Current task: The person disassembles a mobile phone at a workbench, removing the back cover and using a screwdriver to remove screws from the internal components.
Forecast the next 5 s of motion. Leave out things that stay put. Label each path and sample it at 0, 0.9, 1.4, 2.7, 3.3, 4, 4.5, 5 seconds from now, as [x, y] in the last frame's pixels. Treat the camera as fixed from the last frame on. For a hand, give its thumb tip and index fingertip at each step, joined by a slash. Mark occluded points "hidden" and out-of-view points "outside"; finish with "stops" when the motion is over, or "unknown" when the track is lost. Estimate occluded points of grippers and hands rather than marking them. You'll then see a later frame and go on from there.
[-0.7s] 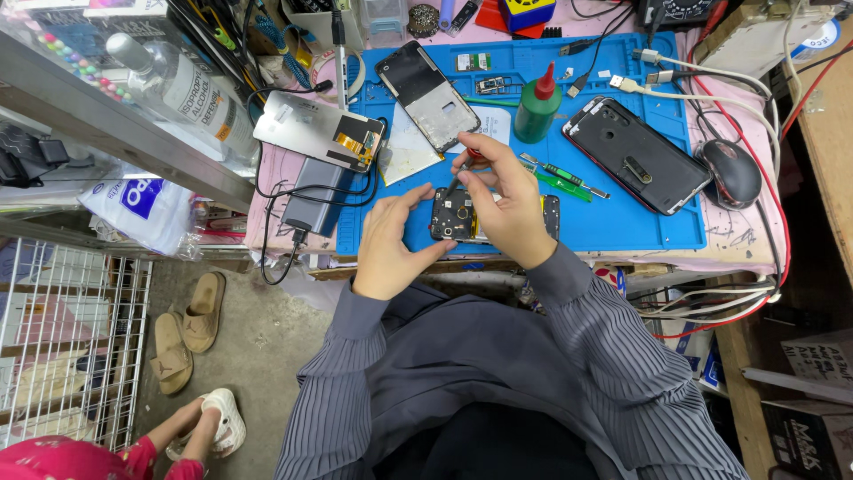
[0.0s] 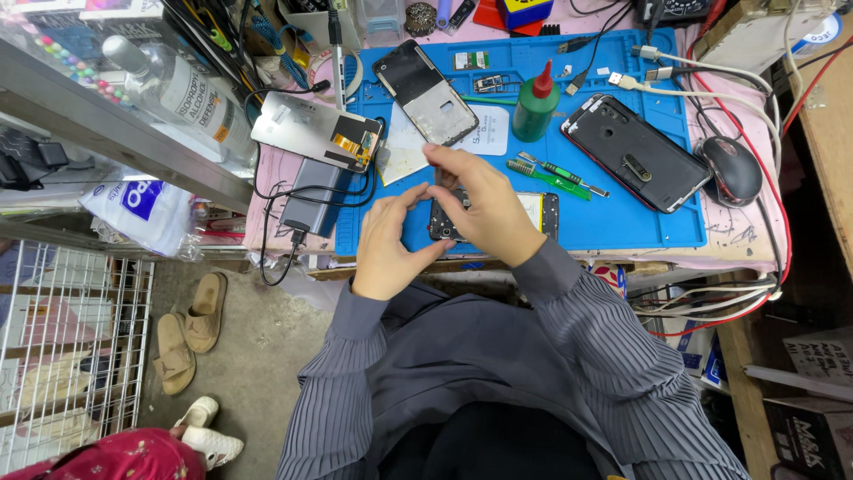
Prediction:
red-capped precision screwdriver: [445, 173] [458, 151] [454, 153] [556, 153] [555, 165] [543, 164] stops
left hand: [448, 247]/[422, 185] [437, 226]/[431, 202] [423, 232]/[418, 226] [419, 225]/[419, 214] [463, 223]/[460, 171] [461, 218]/[460, 164] [474, 220]/[470, 172] [473, 215]/[469, 169]
right hand: [436, 191]/[433, 151] [449, 182]/[466, 118] [449, 176]/[460, 119] [539, 170]/[592, 118] [545, 175]/[593, 127] [532, 176]/[571, 128] stops

